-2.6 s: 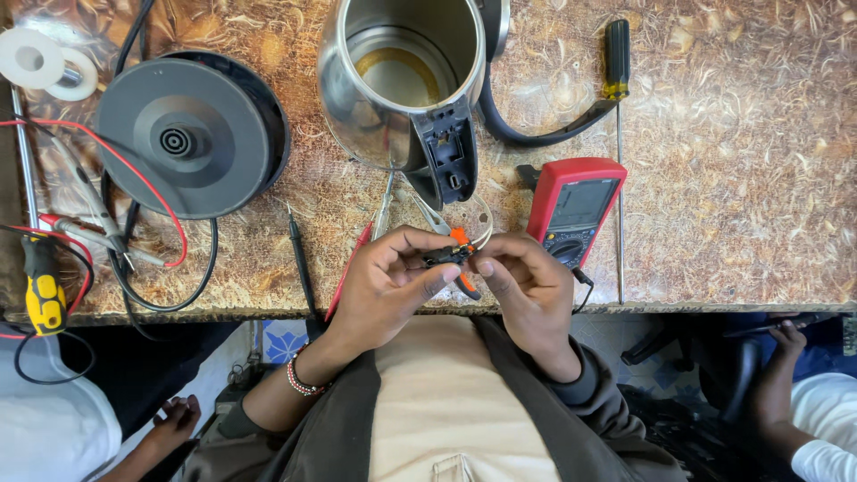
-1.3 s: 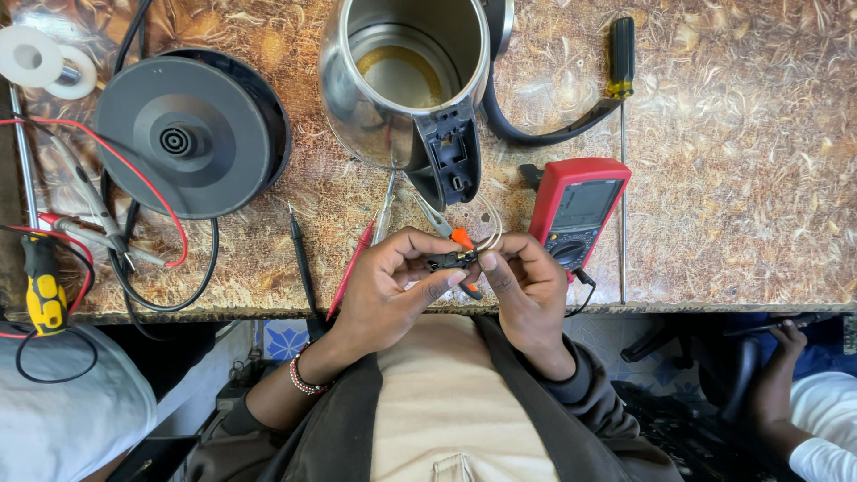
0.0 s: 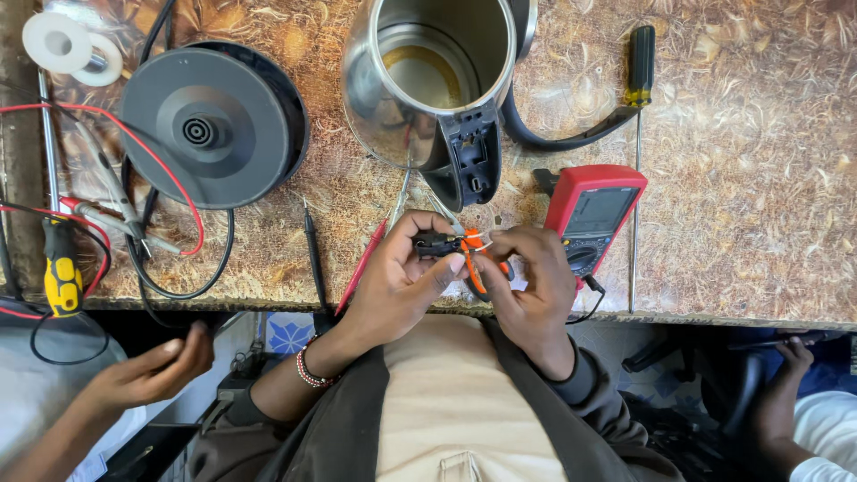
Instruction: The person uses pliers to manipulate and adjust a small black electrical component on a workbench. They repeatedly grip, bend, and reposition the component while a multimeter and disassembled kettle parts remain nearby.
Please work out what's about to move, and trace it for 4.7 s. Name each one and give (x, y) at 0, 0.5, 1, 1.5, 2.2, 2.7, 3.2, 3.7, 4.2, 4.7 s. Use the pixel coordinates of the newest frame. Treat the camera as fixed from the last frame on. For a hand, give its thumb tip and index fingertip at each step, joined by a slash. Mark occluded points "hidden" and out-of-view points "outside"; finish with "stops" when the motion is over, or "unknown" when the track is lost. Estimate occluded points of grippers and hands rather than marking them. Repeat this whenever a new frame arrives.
small black kettle switch: (435, 244) (409, 238) (408, 237) (414, 239) (422, 241) (428, 238) (449, 245) (453, 276) (472, 260) (475, 258)
orange-handled needle-nose pliers: (469, 242) (469, 242) (469, 242) (469, 242) (469, 242) (469, 242) (475, 251) (535, 294) (548, 292) (547, 289)
thin white wire with metal terminal: (482, 244) (455, 231) (450, 230) (452, 231) hidden hidden (483, 222) (466, 233) (481, 230) (486, 226)
left hand: (457, 263)/(454, 235) (431, 258)/(431, 229) (418, 237)/(436, 222) (422, 233)/(441, 228) (428, 231)/(442, 230) (434, 236)/(452, 223) (440, 246)/(461, 217) (456, 293)/(460, 252) (473, 280)/(476, 252) (479, 277)/(484, 245)
right hand: (478, 254)/(496, 232) (464, 269)/(457, 263) (463, 252)/(460, 248) (455, 244)/(453, 245) (462, 249)/(454, 249) (467, 244)/(459, 236) (454, 284)/(478, 262) (522, 315)/(527, 304) (534, 305)/(542, 301) (533, 299)/(546, 299)

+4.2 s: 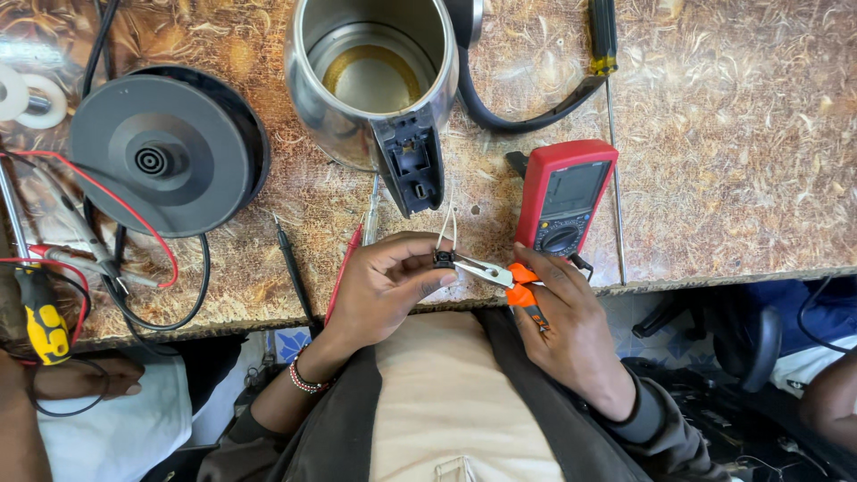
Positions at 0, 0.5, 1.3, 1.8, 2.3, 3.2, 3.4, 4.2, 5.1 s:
small black kettle switch: (443, 258) (442, 257) (436, 257) (435, 256) (432, 250) (424, 244) (422, 264) (382, 277) (364, 255)
orange-handled needle-nose pliers: (517, 284) (519, 279) (515, 275) (514, 277) (515, 275) (513, 272) (492, 261) (422, 252) (422, 252)
thin white wire with metal terminal: (449, 226) (450, 223) (440, 226) (439, 221) (437, 220) (433, 218) (434, 221) (419, 274) (397, 270)
left hand: (446, 278)/(447, 249) (450, 276)/(451, 243) (441, 273)/(444, 244) (441, 280)/(447, 250) (442, 267)/(437, 236) (436, 266)/(434, 233) (418, 273)/(433, 229) (361, 254)/(413, 255) (350, 246)/(388, 240)
right hand: (511, 296)/(520, 290) (511, 289)/(525, 287) (518, 277)/(525, 282) (511, 275)/(523, 278) (512, 279)/(525, 282) (505, 276)/(518, 282) (477, 294)/(497, 284) (424, 307)/(433, 291) (405, 270)/(406, 269)

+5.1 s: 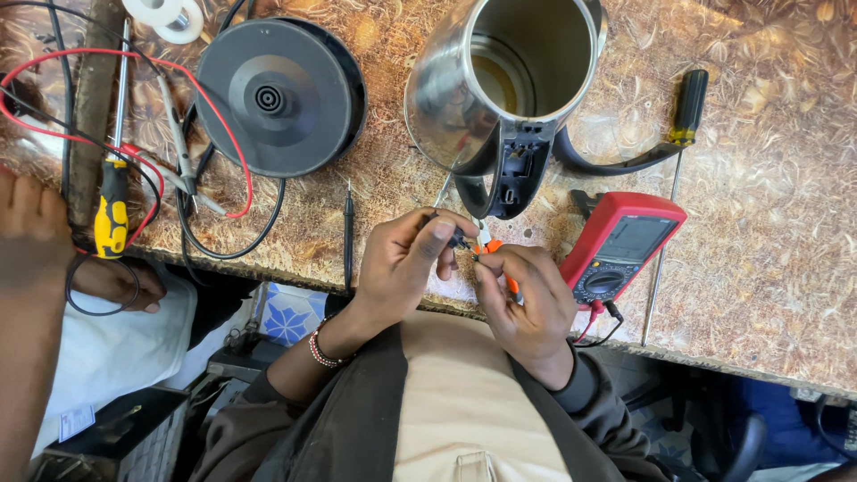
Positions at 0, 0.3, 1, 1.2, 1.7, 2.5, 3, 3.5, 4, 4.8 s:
small black kettle switch: (449, 234) (448, 238) (429, 227) (431, 233) (416, 243) (418, 249) (419, 250) (416, 250) (413, 258) (416, 260)
orange-handled needle-nose pliers: (490, 249) (490, 249) (490, 249) (499, 248) (550, 293) (557, 286) (559, 285) (563, 280) (560, 282) (567, 278)
thin white wire with metal terminal: (475, 257) (472, 256) (499, 256) (502, 257) (492, 262) (496, 265) (497, 267) (496, 261) (493, 260) (494, 254)
left hand: (443, 222)/(471, 228) (453, 228)/(474, 237) (502, 267)/(463, 246) (500, 262)/(461, 249) (483, 266)/(444, 254) (489, 267)/(450, 268) (489, 267)/(452, 268) (489, 263)/(448, 266) (492, 263)/(449, 276) (498, 253)/(455, 264)
right hand: (482, 259)/(484, 258) (482, 261)/(489, 247) (476, 292)/(508, 267) (480, 284)/(499, 270) (538, 308)/(546, 306) (539, 280)/(549, 285) (549, 277)/(555, 288) (547, 277)/(552, 279) (548, 277)/(555, 286) (552, 277)/(562, 280)

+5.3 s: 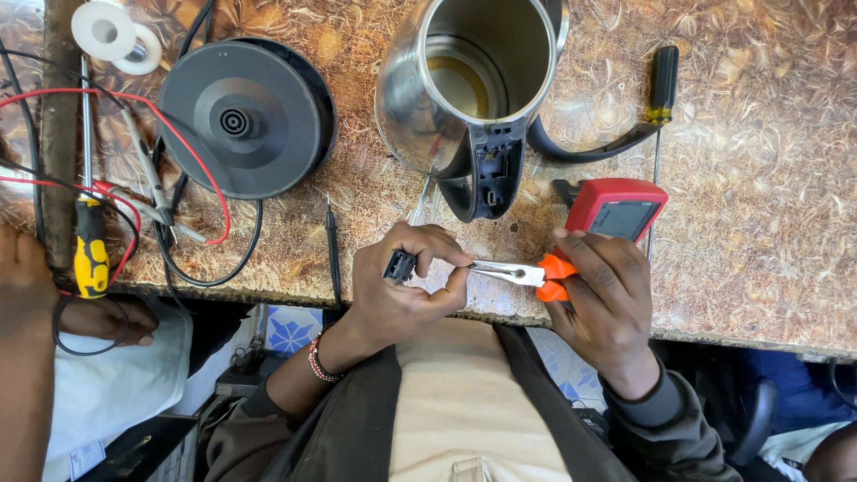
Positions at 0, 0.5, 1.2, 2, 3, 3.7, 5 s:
small black kettle switch: (399, 265) (435, 270) (442, 265) (445, 270) (385, 255) (391, 247) (427, 231)
orange-handled needle-nose pliers: (550, 278) (572, 277) (567, 279) (571, 281) (500, 267) (488, 258) (488, 258)
thin white wire with metal terminal: (471, 265) (481, 263) (477, 262) (482, 268) (462, 269) (462, 273) (461, 247)
left hand: (465, 261)/(433, 274) (467, 258)/(452, 268) (461, 262)/(454, 263) (468, 263)/(463, 263) (459, 274)/(414, 274) (465, 280)/(428, 263) (440, 240)/(434, 216)
right hand: (536, 277)/(555, 279) (591, 280)/(601, 282) (583, 276)/(594, 278) (586, 277)/(604, 284) (475, 305)/(501, 289) (456, 284)/(460, 270) (466, 249)/(471, 242)

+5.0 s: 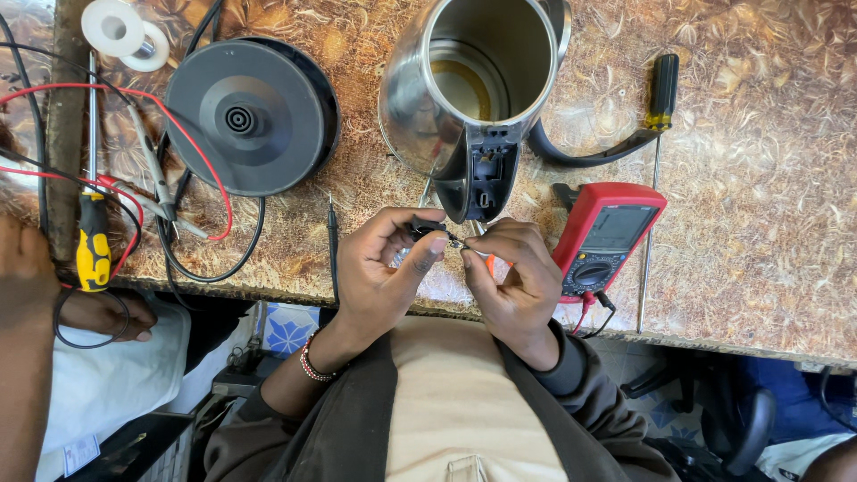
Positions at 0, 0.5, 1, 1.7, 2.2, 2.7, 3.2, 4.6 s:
small black kettle switch: (427, 229) (432, 229) (436, 230) (422, 226) (427, 243) (416, 235) (420, 264) (425, 275)
orange-handled needle-nose pliers: (486, 257) (486, 257) (486, 257) (486, 257) (486, 257) (486, 257) (486, 257) (553, 291)
thin white wire with metal terminal: (461, 245) (462, 243) (464, 243) (453, 244) (460, 258) (463, 258) (482, 252) (492, 260)
left hand: (441, 238)/(434, 215) (446, 240)/(444, 216) (448, 243)/(448, 222) (414, 242)/(431, 204) (417, 261)/(440, 240) (416, 242)/(435, 225) (477, 267)/(488, 240) (487, 267)/(490, 255)
right hand: (466, 248)/(471, 240) (465, 247)/(470, 242) (469, 248)/(473, 242) (463, 264)/(460, 259) (456, 260)/(458, 247) (478, 256)/(476, 252) (490, 260)/(500, 249) (546, 294)/(545, 299)

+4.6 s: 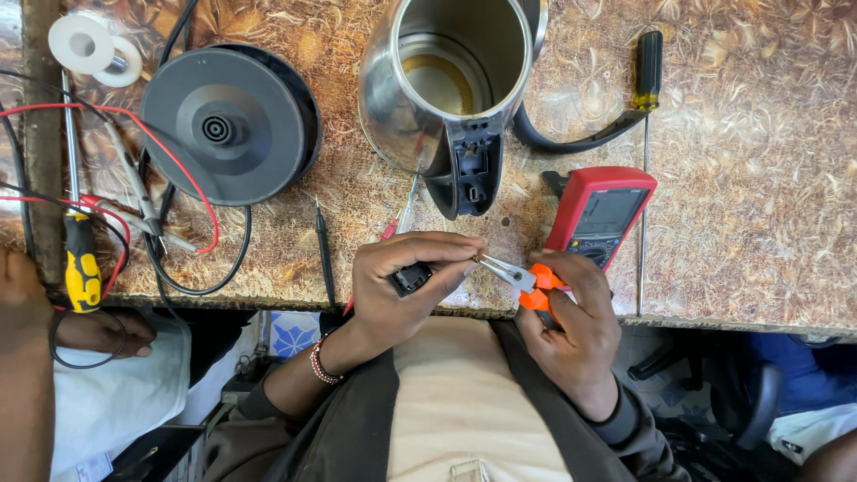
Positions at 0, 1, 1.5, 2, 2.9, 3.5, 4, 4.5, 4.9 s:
small black kettle switch: (410, 278) (414, 283) (414, 281) (414, 282) (397, 278) (392, 287) (399, 277) (404, 306) (406, 308)
orange-handled needle-nose pliers: (538, 287) (540, 286) (540, 285) (537, 284) (504, 266) (474, 253) stops
thin white wire with metal terminal: (477, 258) (475, 260) (472, 264) (471, 258) (468, 256) (458, 266) (455, 266) (443, 272) (443, 272)
left hand: (473, 265)/(474, 254) (470, 268)/(473, 255) (466, 266)/(473, 251) (465, 262)/(474, 252) (452, 266)/(455, 249) (449, 272)/(446, 257) (450, 270)/(451, 255) (443, 312)/(429, 278) (410, 325)/(412, 300)
right hand: (536, 288)/(535, 293) (541, 287)/(535, 290) (541, 281)/(532, 279) (536, 280)/(529, 287) (493, 288)/(505, 285) (460, 274)/(479, 265) (452, 272)/(451, 261) (469, 267)/(482, 243) (460, 270)/(463, 252)

